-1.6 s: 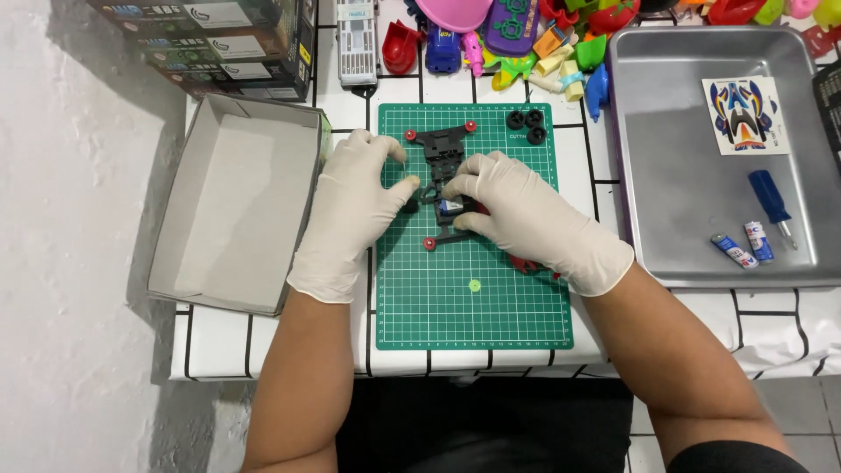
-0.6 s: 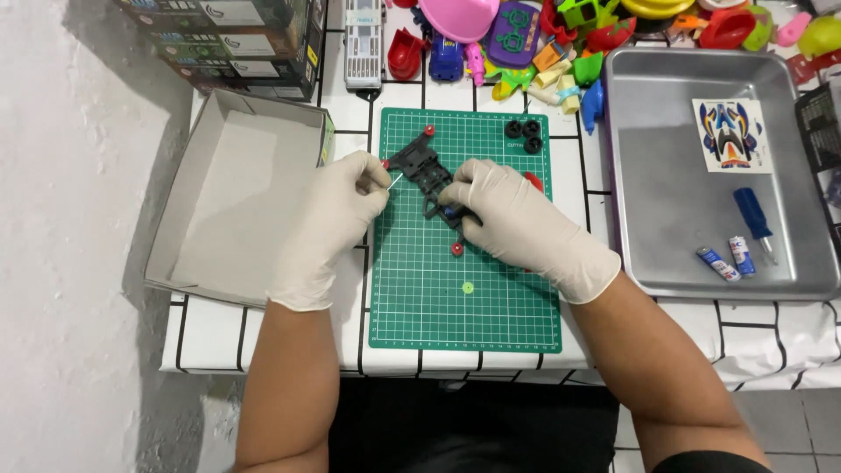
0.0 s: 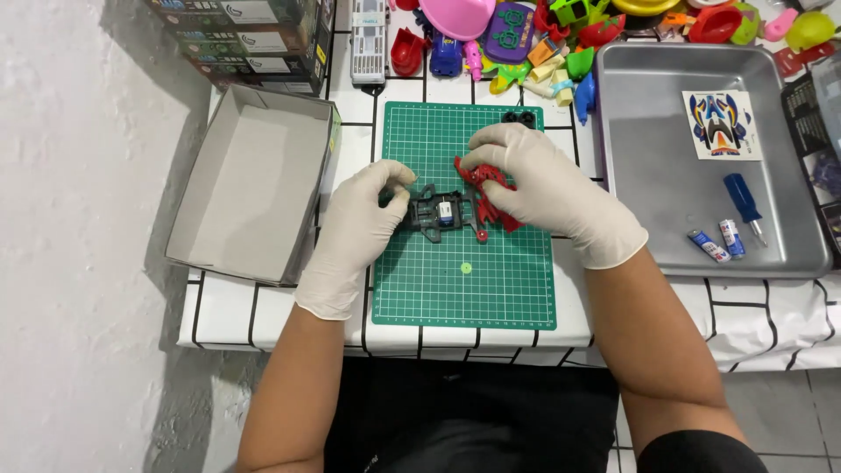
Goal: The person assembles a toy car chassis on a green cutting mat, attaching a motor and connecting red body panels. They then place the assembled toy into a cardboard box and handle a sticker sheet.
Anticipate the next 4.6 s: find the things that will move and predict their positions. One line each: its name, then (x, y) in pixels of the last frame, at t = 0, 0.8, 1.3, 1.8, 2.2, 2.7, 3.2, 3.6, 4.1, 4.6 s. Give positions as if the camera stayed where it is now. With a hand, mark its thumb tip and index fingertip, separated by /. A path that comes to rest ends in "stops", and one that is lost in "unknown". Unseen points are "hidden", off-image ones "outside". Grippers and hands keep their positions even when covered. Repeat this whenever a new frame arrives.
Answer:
black toy car chassis: (420, 213) (420, 213) (420, 213) (420, 213) (420, 213) (420, 213) (441, 224) (441, 220) (440, 222) (435, 221)
red toy car body shell: (491, 192) (484, 195) (499, 189) (517, 194) stops
black wheel with metal axle: (388, 197) (414, 219) (417, 218) (423, 209) (450, 258) (491, 332) (487, 282) (488, 275) (484, 274) (473, 270)
left hand: (402, 196)/(413, 179) (423, 215)/(434, 201) (424, 213)/(433, 202) (423, 208)/(429, 197) (441, 217)/(434, 180) (491, 310)/(481, 266) (454, 253)/(458, 189) (458, 250)/(457, 193) (453, 255)/(452, 188) (449, 252)/(447, 196)
right hand: (487, 182)/(466, 173) (483, 208)/(473, 178) (503, 221)/(495, 184) (501, 220)/(522, 183) (494, 247)/(505, 217) (482, 333)/(494, 317) (489, 282)/(489, 269) (492, 278)/(491, 265) (490, 276)/(487, 264) (480, 272)/(479, 266)

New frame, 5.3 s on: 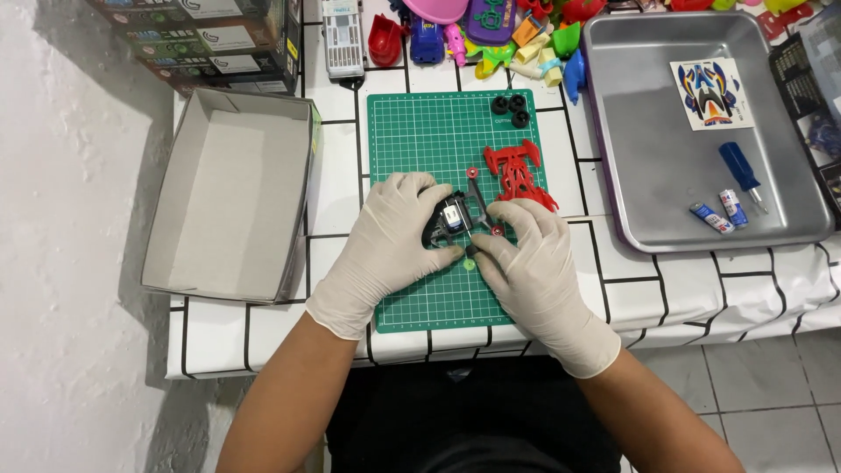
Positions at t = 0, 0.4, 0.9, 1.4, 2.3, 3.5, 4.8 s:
small green gear: (469, 264) (469, 264) (469, 264) hidden hidden hidden (456, 199)
left hand: (455, 254)/(449, 192) (459, 259)/(448, 195) (452, 245)/(452, 197) (465, 264)/(461, 258) (468, 262)/(459, 263) (471, 266)/(471, 274) (448, 198)/(454, 202)

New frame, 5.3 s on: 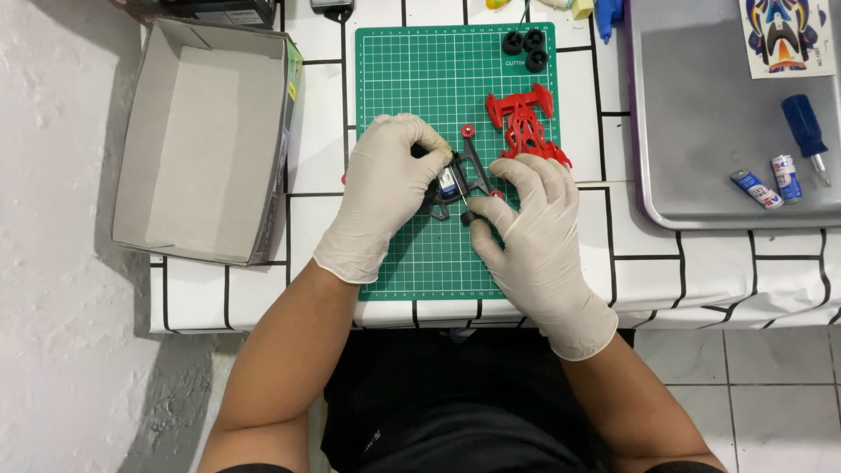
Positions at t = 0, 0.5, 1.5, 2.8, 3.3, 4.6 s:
black toy car chassis: (431, 188) (431, 186) (431, 185) (454, 98) (446, 108) (445, 109)
black wheel with metal axle: (468, 217) (467, 215) (485, 198) (500, 44) (496, 55) (496, 64)
left hand: (444, 156)/(446, 162) (447, 156)/(447, 160) (448, 140)/(440, 126) (428, 74)/(421, 38) (416, 66)/(415, 44) (424, 72)/(428, 42)
right hand: (481, 219)/(475, 206) (482, 215)/(477, 205) (498, 194)/(490, 182) (503, 54)/(504, 15) (490, 63)/(491, 24) (490, 77)/(492, 38)

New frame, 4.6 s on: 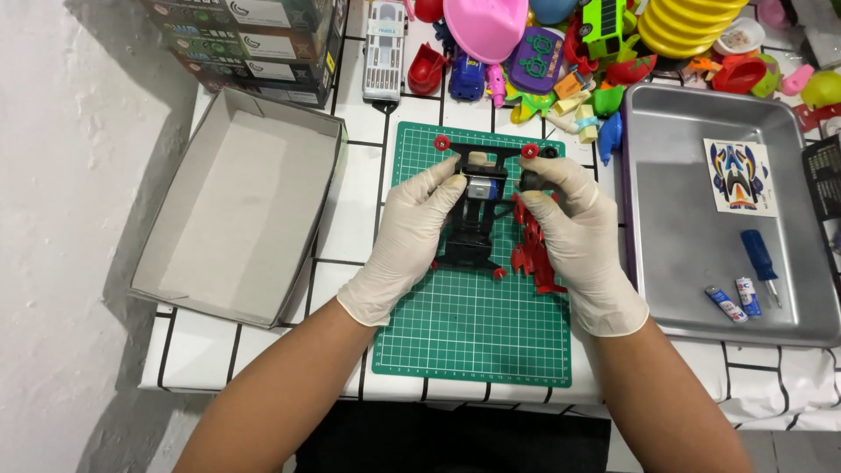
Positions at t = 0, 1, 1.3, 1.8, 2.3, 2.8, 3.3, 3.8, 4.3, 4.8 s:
black toy car chassis: (477, 208) (478, 209) (479, 209) (504, 202) (495, 132) (443, 151) (466, 162) stops
black wheel with metal axle: (530, 181) (520, 182) (518, 185) (512, 192) (505, 200) (446, 204) (451, 216) (446, 208) stops
small green gear: hidden hidden hidden hidden (549, 179) (486, 181) (499, 203) stops
black toy wheel: (555, 177) (555, 177) (555, 177) (555, 177) (555, 177) (555, 177) (560, 173) (516, 190) (510, 192) (509, 198)
left hand: (465, 176)/(469, 151) (470, 184)/(467, 159) (469, 186)/(467, 163) (472, 144)/(485, 118) (519, 140)/(519, 102) (446, 144)/(479, 139) (459, 148)/(503, 151) (457, 144)/(496, 150) (460, 145)/(503, 151) (462, 145)/(503, 153)
right hand: (524, 191)/(528, 161) (515, 191)/(523, 172) (512, 195)/(522, 183) (552, 173)/(542, 148) (511, 205)/(498, 176) (574, 169)/(569, 152) (546, 178)/(560, 169) (514, 198)/(508, 167) (512, 198)/(507, 173) (510, 199)/(502, 182)

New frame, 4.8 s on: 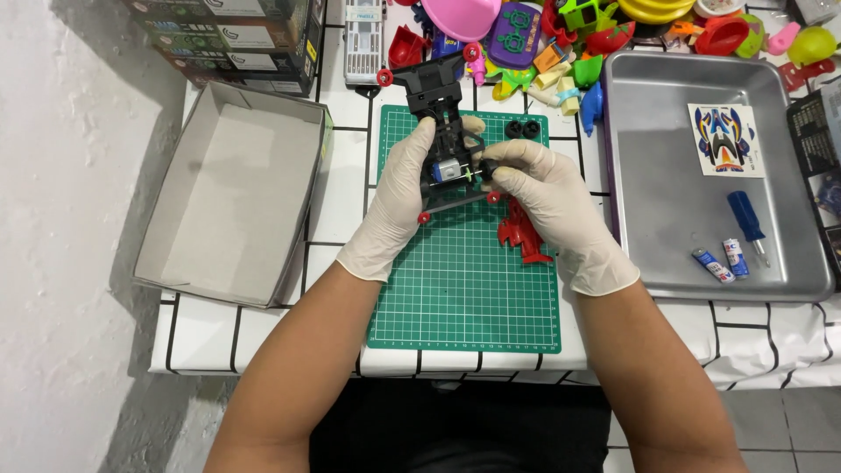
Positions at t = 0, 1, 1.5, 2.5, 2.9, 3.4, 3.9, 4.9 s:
black toy car chassis: (442, 134) (449, 142) (449, 144) (448, 143) (445, 141) (443, 139) (443, 140) (452, 152)
small green gear: (469, 172) (469, 180) (469, 184) (476, 178) (471, 179) (470, 175) (471, 176) (472, 191)
black toy wheel: (489, 169) (486, 176) (485, 180) (490, 176) (484, 176) (484, 174) (482, 174) (484, 192)
left hand: (435, 117)/(477, 123) (443, 128)/(477, 132) (458, 133)/(489, 134) (472, 132)/(487, 134) (460, 128)/(465, 149) (473, 117)/(473, 142) (466, 117)/(467, 145) (478, 145)/(485, 123)
right hand: (489, 169)/(481, 154) (486, 177)/(481, 164) (490, 179)/(484, 169) (485, 170)/(486, 156) (496, 165)/(489, 162) (494, 165)/(483, 171) (509, 160)/(501, 187) (520, 125)/(525, 114)

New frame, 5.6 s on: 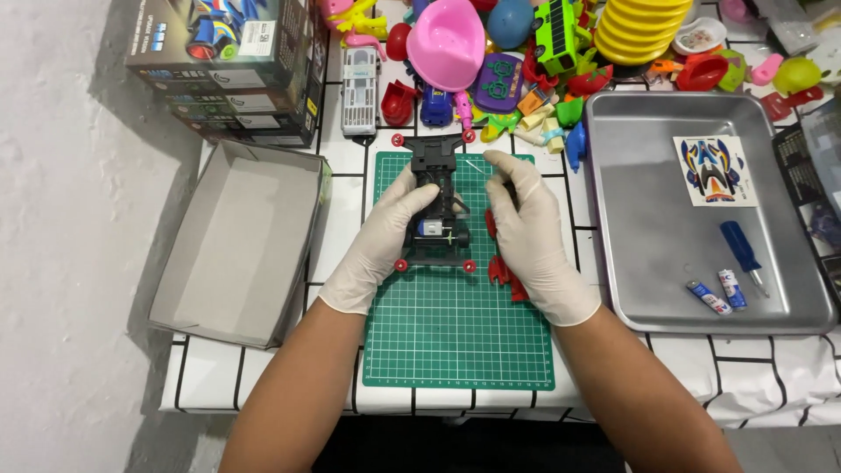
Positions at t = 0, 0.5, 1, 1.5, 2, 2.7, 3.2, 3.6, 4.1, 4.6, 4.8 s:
black toy car chassis: (435, 201) (429, 198) (430, 202) (429, 202) (442, 211) (449, 214) (450, 216) (452, 217) (452, 213) (473, 214) (518, 183)
black wheel with metal axle: (506, 184) (510, 181) (509, 177) (507, 180) (501, 178) (486, 180) (487, 182) (488, 183) (480, 179) (501, 178) (560, 147)
left hand: (472, 191)/(468, 153) (442, 194)/(436, 152) (434, 190)/(435, 156) (435, 190)/(436, 158) (449, 210)/(455, 173) (456, 203)/(462, 169) (454, 202)/(461, 169) (458, 203)/(464, 171) (457, 200)/(459, 168) (482, 223)/(481, 179) (468, 193)/(485, 164)
right hand: (494, 184)/(486, 154) (491, 180)/(498, 153) (499, 180)/(505, 161) (498, 183)/(504, 164) (495, 179)/(503, 158) (487, 182)/(493, 170) (486, 183)/(494, 173) (486, 181)/(494, 175) (467, 194)/(487, 172) (475, 191)/(500, 170) (534, 153)/(559, 141)

